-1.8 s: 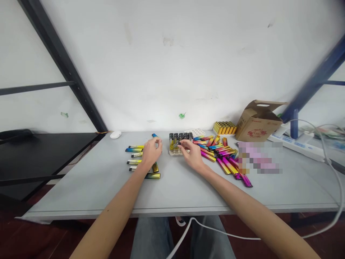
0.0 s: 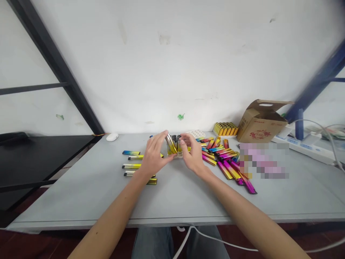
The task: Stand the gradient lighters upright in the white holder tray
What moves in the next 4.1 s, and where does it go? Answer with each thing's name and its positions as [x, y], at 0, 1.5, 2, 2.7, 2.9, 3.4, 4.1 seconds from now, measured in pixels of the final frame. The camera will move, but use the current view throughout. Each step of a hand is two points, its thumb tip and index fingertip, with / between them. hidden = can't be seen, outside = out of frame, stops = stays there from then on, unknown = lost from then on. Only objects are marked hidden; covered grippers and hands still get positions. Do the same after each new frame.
silver-gold gradient lighter: [171, 144] [197, 140] [192, 139] [179, 149] [169, 151] stops
left hand: [173, 152]/[167, 132] [165, 146]/[168, 147] [168, 149]/[170, 150] [179, 153]/[182, 154] [174, 147]/[177, 151] [165, 144]/[166, 151] [165, 142]/[170, 149]
right hand: [181, 142]/[179, 137] [199, 128]/[197, 140] [195, 128]/[190, 135] [172, 149]/[168, 147] [185, 136]/[178, 136] [196, 131]/[189, 133] [186, 138]/[180, 141]

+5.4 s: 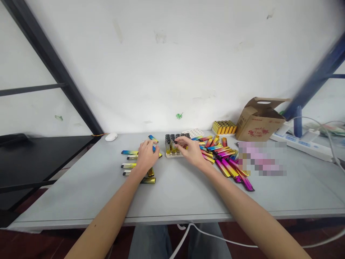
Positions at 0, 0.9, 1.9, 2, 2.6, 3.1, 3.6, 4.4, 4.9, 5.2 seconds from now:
silver-gold gradient lighter: [127, 173] [127, 173] [149, 172] [152, 173] [174, 139] [189, 138] [198, 134] [189, 139] [188, 141] [184, 142]
left hand: [157, 146]/[158, 145] [164, 153]/[164, 149] [140, 143]/[140, 139] [140, 143]/[140, 139] [140, 144]/[141, 141] [136, 143]/[139, 142] [139, 143]/[141, 142] stops
right hand: [176, 145]/[174, 142] [177, 148]/[172, 140] [154, 172]/[153, 169] [154, 174]/[154, 170] [174, 140]/[174, 138] [185, 128]/[186, 137] [199, 122]/[194, 132] [190, 128]/[189, 140] [187, 133]/[185, 140] [183, 136]/[182, 142]

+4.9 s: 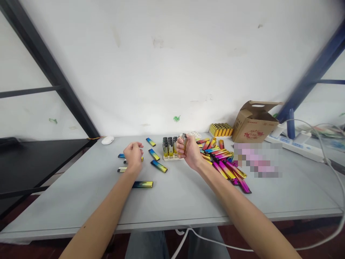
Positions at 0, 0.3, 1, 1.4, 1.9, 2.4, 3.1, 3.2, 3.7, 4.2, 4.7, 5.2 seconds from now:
silver-gold gradient lighter: [185, 144] [181, 145] [176, 148] [179, 146] [177, 146] [175, 150] [175, 150] [175, 150] [175, 150] hidden hidden hidden
silver-gold gradient lighter: [135, 161] [135, 161] [135, 161] [135, 161] [135, 161] [135, 161] [135, 161] [133, 158] [142, 154] [153, 142] [169, 143] [168, 147]
left hand: [138, 147]/[140, 146] [139, 147]/[141, 145] [140, 147]/[142, 146] [140, 147]/[142, 146] [140, 146]/[142, 145] [154, 150]/[157, 150] [159, 155]/[152, 152] [158, 155]/[153, 149] [143, 158]/[150, 154] [155, 145]/[151, 136] [164, 149]/[163, 144] [166, 153]/[167, 146]
right hand: [184, 136]/[183, 143] [180, 139]/[179, 145] [177, 140]/[171, 143] [178, 141]/[172, 142] [175, 145]/[173, 140] [175, 151]/[173, 146] [177, 146]/[174, 144] [176, 146]/[174, 144] [177, 145]/[175, 144] [174, 148]/[169, 137] [177, 143]/[173, 143] [174, 150]/[168, 147]

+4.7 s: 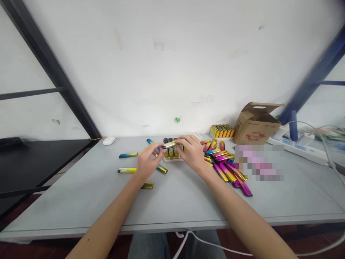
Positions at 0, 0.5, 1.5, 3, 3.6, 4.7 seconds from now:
silver-gold gradient lighter: [169, 145] [171, 149] [191, 141] [183, 148] [182, 150] [181, 151]
left hand: [165, 151]/[164, 145] [167, 154]/[168, 147] [162, 152]/[164, 155] [161, 150]/[162, 153] [161, 155]/[154, 153] [157, 157]/[150, 151]
right hand: [178, 145]/[174, 144] [175, 151]/[169, 148] [192, 136]/[192, 142] [184, 146]/[182, 141] [184, 148]/[181, 145] [178, 145]/[175, 142]

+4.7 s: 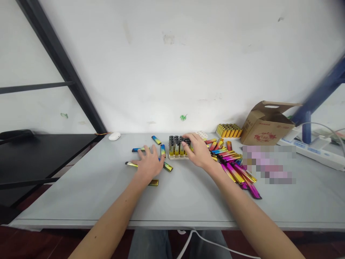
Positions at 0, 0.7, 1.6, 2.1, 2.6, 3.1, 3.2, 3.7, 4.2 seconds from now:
silver-gold gradient lighter: [133, 164] hidden [170, 148] [157, 145] [166, 152] [166, 153] [166, 153] [167, 155] [168, 151]
left hand: [162, 154]/[155, 147] [145, 163]/[152, 152] [171, 149]/[166, 141] [162, 143]/[166, 147] [162, 141]/[166, 152] [165, 145]/[167, 153] [165, 145]/[167, 153] [168, 147]/[170, 155] [166, 143]/[171, 150]
right hand: [184, 143]/[181, 139] [188, 140]/[184, 138] [172, 154]/[168, 148] [189, 139]/[186, 139] [187, 142]/[186, 138] [185, 143]/[185, 138] [185, 143]/[185, 138] [185, 143]/[185, 138] [186, 141]/[186, 137]

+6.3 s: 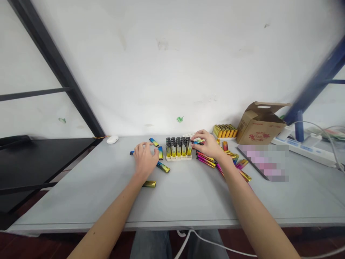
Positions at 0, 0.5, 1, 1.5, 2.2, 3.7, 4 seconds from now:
blue-yellow gradient lighter sleeve: [133, 153] [133, 153] [133, 153] [133, 153] [133, 153] [146, 147] [152, 140]
left hand: [155, 150]/[154, 145] [161, 155]/[156, 153] [161, 155]/[156, 148] [165, 155]/[160, 147] [167, 153]/[166, 141] [144, 151]/[143, 148] [153, 142]/[150, 138]
right hand: [192, 144]/[191, 142] [195, 145]/[194, 144] [201, 133]/[199, 131] [182, 142]/[185, 135] [180, 144]/[183, 136] [181, 151]/[185, 136] [181, 148]/[187, 134]

